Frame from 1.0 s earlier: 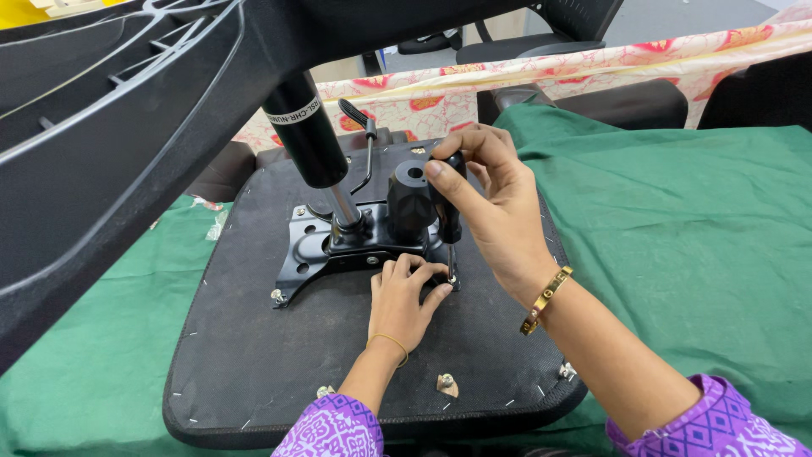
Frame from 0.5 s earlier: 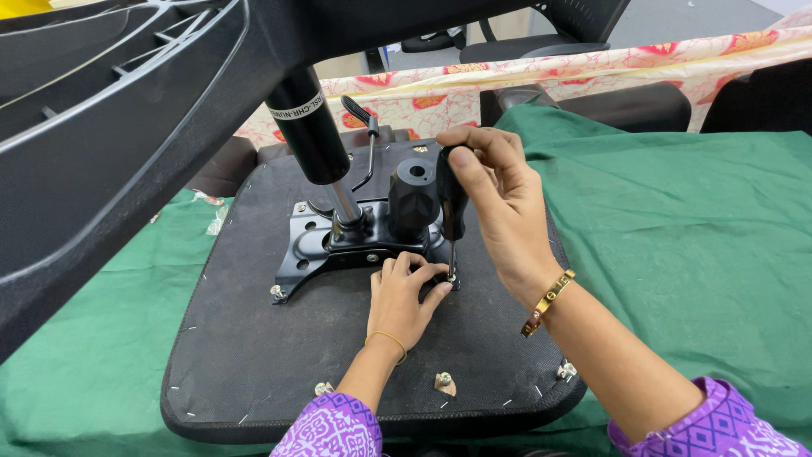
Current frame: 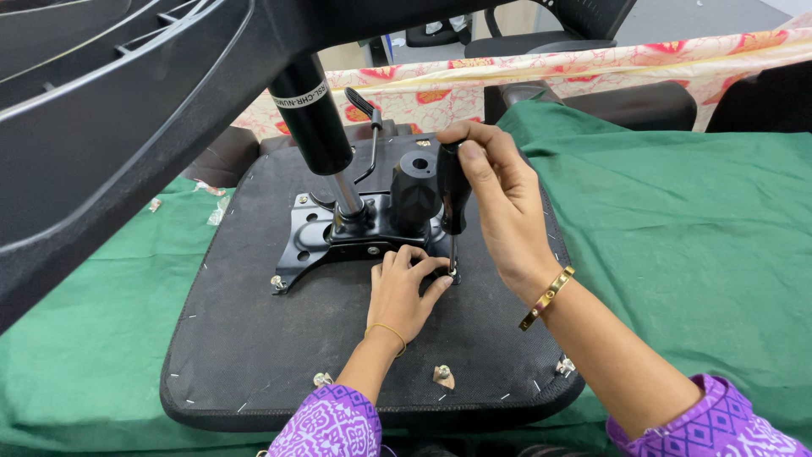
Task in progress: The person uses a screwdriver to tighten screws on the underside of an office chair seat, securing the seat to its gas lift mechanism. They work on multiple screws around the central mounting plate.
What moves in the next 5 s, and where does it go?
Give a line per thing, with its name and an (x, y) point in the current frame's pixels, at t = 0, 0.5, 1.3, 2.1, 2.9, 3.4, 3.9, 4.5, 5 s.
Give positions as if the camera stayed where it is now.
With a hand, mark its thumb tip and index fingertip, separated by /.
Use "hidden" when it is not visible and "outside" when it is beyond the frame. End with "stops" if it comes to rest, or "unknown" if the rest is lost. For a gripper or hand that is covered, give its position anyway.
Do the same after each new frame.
right hand: (464, 149)/(447, 139) (480, 143)/(456, 135) (478, 140)/(451, 132) (471, 154)/(443, 146) (468, 149)/(439, 147) (471, 152)/(446, 141) (446, 161)/(432, 146) (442, 161)/(455, 139) (448, 156)/(446, 138)

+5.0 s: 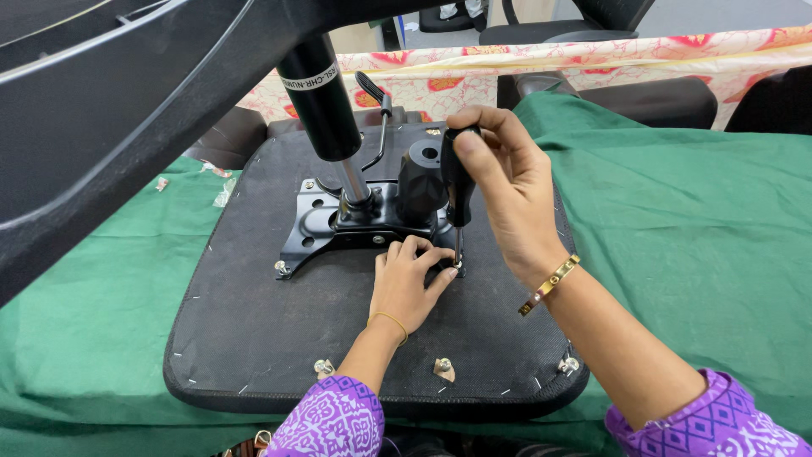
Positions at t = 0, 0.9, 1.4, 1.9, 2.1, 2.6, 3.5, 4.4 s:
black-handled screwdriver: (459, 201) (459, 202) (466, 209) (464, 201) (464, 200) (469, 202) (466, 203) (495, 264)
right hand: (457, 145)/(457, 126) (463, 136)/(444, 130) (456, 160)/(452, 148) (475, 141)/(454, 133) (456, 153)/(458, 139) (490, 140)/(475, 146) (470, 154)/(474, 129) (493, 227)/(509, 197)

